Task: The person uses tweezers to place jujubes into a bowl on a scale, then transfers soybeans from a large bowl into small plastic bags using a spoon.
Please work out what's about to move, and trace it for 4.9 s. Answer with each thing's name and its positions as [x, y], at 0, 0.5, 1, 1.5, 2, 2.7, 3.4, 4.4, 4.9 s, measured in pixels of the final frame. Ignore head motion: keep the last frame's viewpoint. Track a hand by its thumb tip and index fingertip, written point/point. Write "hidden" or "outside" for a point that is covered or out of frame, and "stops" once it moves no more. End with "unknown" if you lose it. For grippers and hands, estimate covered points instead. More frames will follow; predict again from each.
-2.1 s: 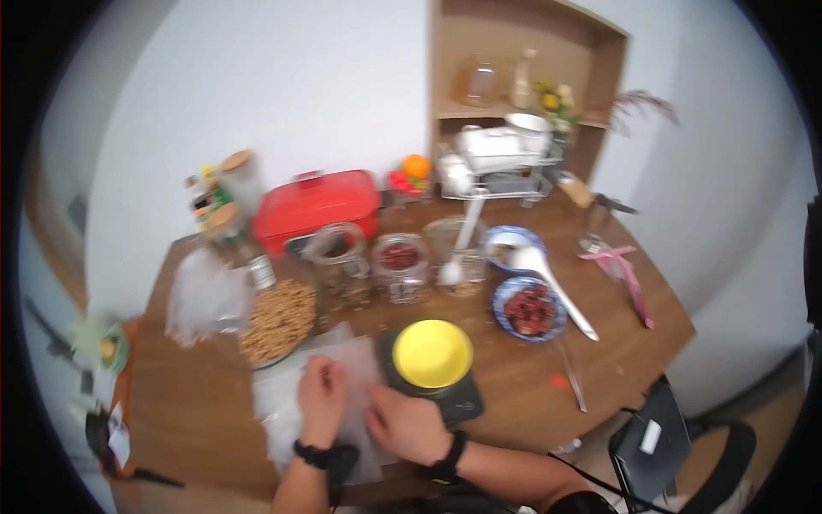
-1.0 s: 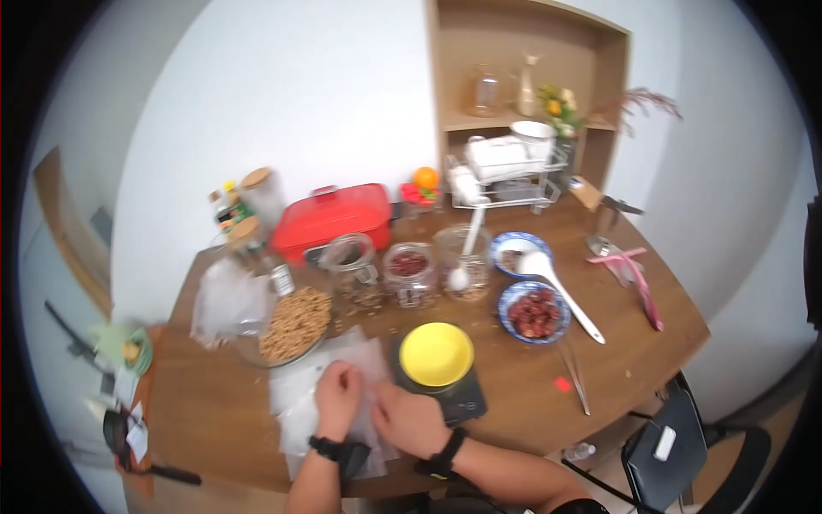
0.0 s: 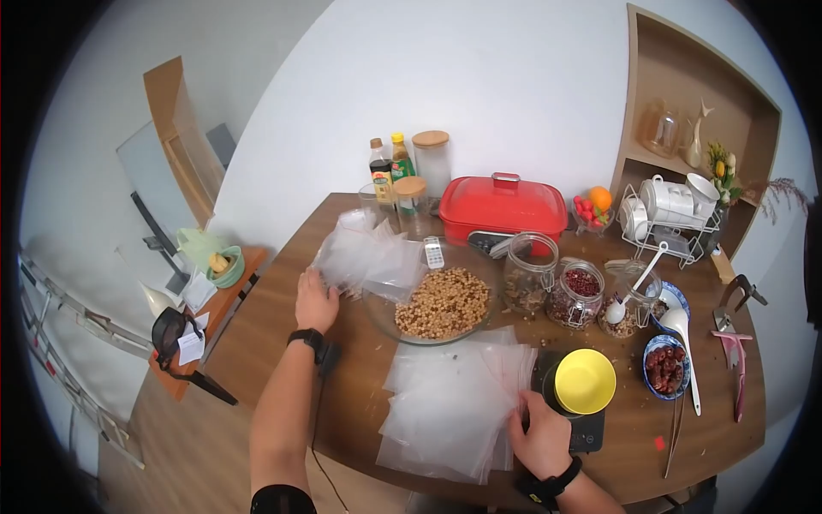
clear plastic zip bag: [363, 263] [356, 263] [329, 274] [379, 339] [525, 387] [585, 366] [543, 376] [532, 375] [537, 379]
left hand: [331, 288]/[315, 266] [337, 284]/[325, 276] [303, 302]/[299, 305] [355, 377]/[357, 375] [532, 456]/[545, 431] [534, 398]/[541, 384] [501, 359]/[504, 360] stops
right hand: [515, 415]/[524, 397] [516, 414]/[525, 396] [516, 415]/[527, 400] [524, 418]/[543, 397] [549, 410]/[532, 390] [631, 382]/[611, 381] [591, 399]/[615, 373] [578, 395]/[588, 390] [581, 401]/[589, 400]

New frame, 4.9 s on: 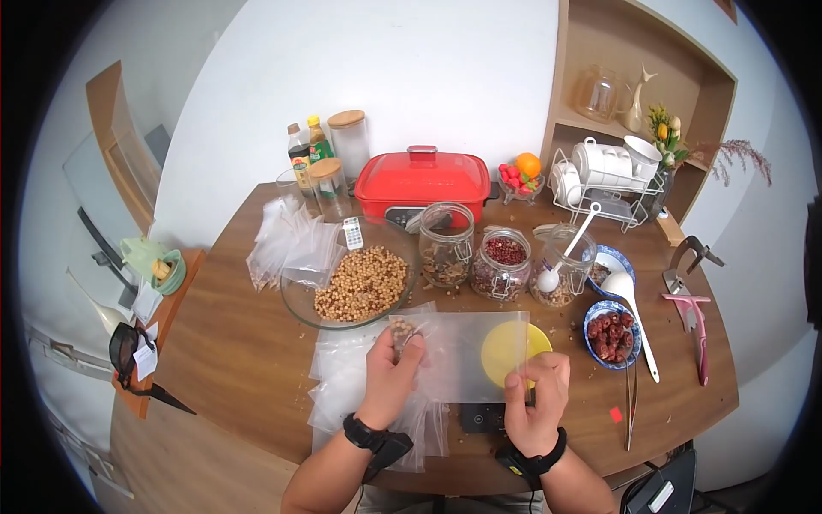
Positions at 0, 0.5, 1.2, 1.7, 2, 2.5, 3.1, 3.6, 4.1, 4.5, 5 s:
clear plastic zip bag: [462, 356] [466, 360] [469, 367] stops
left hand: [419, 335]/[421, 334] [423, 340]/[423, 338] [430, 342]/[433, 348] [431, 342]/[432, 348] [431, 342]/[433, 349] [436, 345]/[436, 351] [437, 346]/[436, 352] stops

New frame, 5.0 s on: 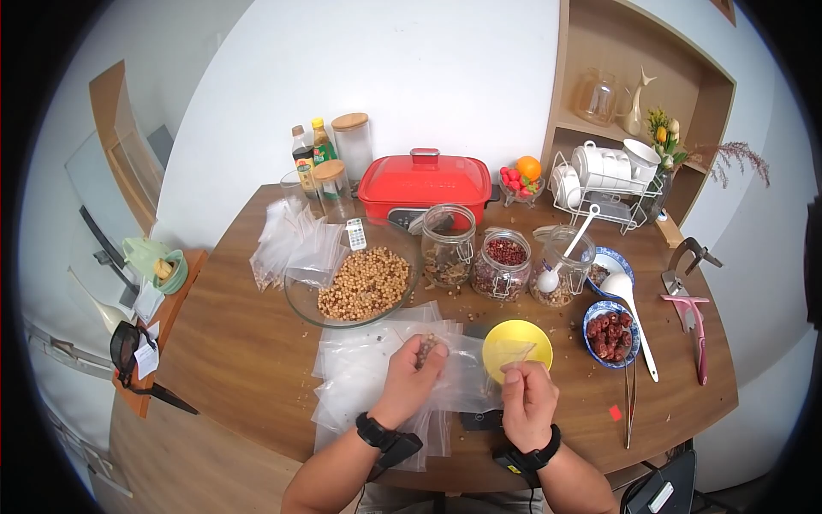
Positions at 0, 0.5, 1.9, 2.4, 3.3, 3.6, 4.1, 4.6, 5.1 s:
clear plastic zip bag: [469, 370] [471, 369] [460, 355] [457, 354] [453, 350] [458, 354] [460, 354] [460, 359] [463, 364]
left hand: [444, 347]/[443, 352] [426, 339]/[435, 348] [412, 334]/[421, 338] [411, 331]/[420, 334] [407, 330]/[416, 335] [411, 331]/[420, 337] stops
right hand: [507, 373]/[506, 375] [524, 371]/[517, 371] [509, 371]/[516, 368] [504, 377]/[512, 376] [506, 372]/[515, 355] [506, 373]/[512, 357] [506, 374]/[513, 358] [503, 376]/[501, 375] [492, 387]/[503, 356]

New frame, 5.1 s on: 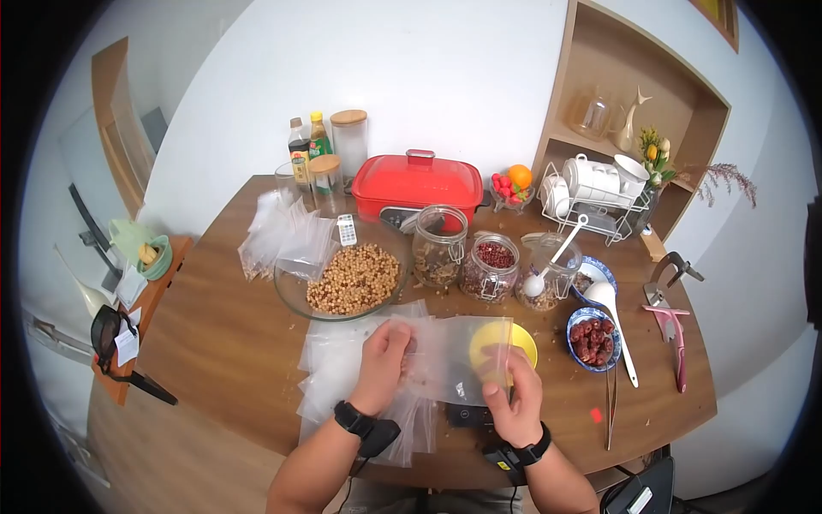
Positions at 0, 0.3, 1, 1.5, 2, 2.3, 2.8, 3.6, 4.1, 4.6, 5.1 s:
clear plastic zip bag: [452, 360] [458, 361] [457, 372] [451, 354] [482, 358] [478, 350] [408, 297] [333, 260] [320, 239] [316, 237] [346, 379]
dried red jujube: hidden hidden [423, 368] [417, 357] hidden hidden hidden hidden [373, 290] stops
left hand: [404, 326]/[415, 336] [406, 327]/[420, 329] [396, 326]/[428, 330] [395, 320]/[421, 334] [424, 354]/[454, 360] [414, 339]/[436, 343] [360, 308]/[370, 308] [311, 246]/[306, 254] [300, 214]/[292, 227] [299, 216]/[287, 225] [304, 380]/[304, 371]
right hand: [482, 382]/[492, 353] [481, 386]/[484, 353] [496, 365]/[487, 363] [499, 396]/[493, 403] [548, 380]/[535, 385] [522, 414]/[513, 416] [552, 379]/[538, 392] [556, 356]/[550, 361] [554, 356]/[550, 363] stops

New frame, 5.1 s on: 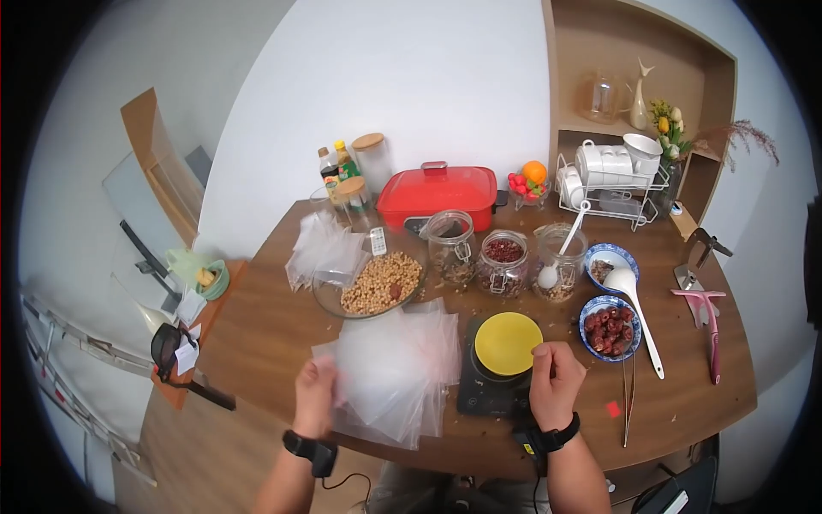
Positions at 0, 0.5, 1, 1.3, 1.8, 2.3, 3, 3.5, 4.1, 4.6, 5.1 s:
clear plastic zip bag: [372, 370] [385, 386] [391, 382] stops
metal tweezers: [628, 402] [628, 402] [628, 402] [628, 402] [625, 379] [518, 321] [419, 300] [398, 302] [452, 312] [501, 341] [525, 347]
dried red jujube: [394, 292] [394, 292] [394, 292] [394, 292] [394, 292] [394, 292] [394, 292] [395, 294] [446, 293] [465, 325] hidden
left hand: [331, 368]/[332, 360] [344, 410]/[337, 418] [406, 376]/[402, 345] [410, 364]/[403, 340] [422, 330]/[418, 325] stops
right hand: [540, 346]/[539, 354] [538, 348]/[535, 352] [566, 369]/[565, 372] [628, 411]/[646, 401] [620, 410]/[626, 408] [522, 352]/[527, 343] [423, 317]/[432, 309] [401, 314]/[413, 309] [456, 337]/[464, 329] [504, 369]/[515, 360] [528, 378]/[537, 368]

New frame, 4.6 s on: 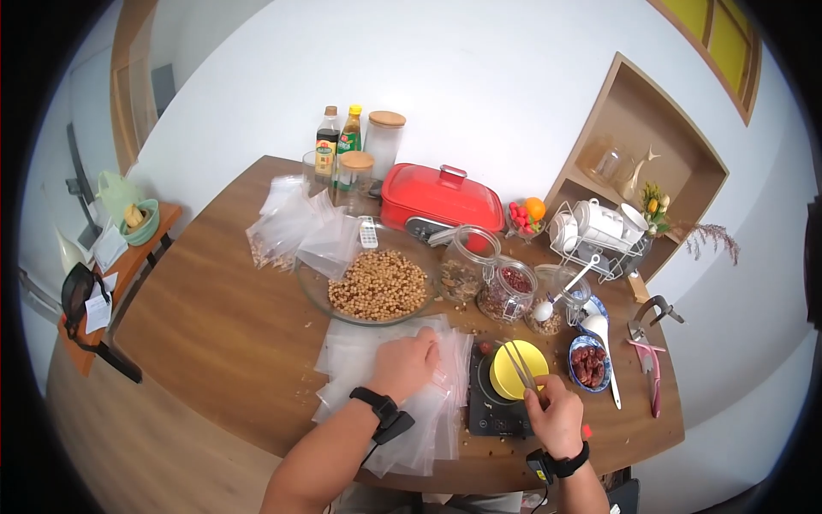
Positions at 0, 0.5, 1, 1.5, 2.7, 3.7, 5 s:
metal tweezers: [520, 368] [538, 374] [540, 379] [541, 379] [544, 382] [557, 400] [555, 404]
left hand: [433, 347]/[428, 343] [433, 347]/[430, 344] [433, 348]/[428, 344] [434, 349]/[429, 343] [434, 348]/[429, 344] [434, 349]/[429, 343] [457, 364]/[445, 336]
right hand: [527, 395]/[538, 386] [542, 403]/[552, 394] [544, 407]/[553, 399] [543, 408]/[553, 400] [542, 408]/[549, 407] [561, 420]/[568, 412] [557, 425]/[564, 418]

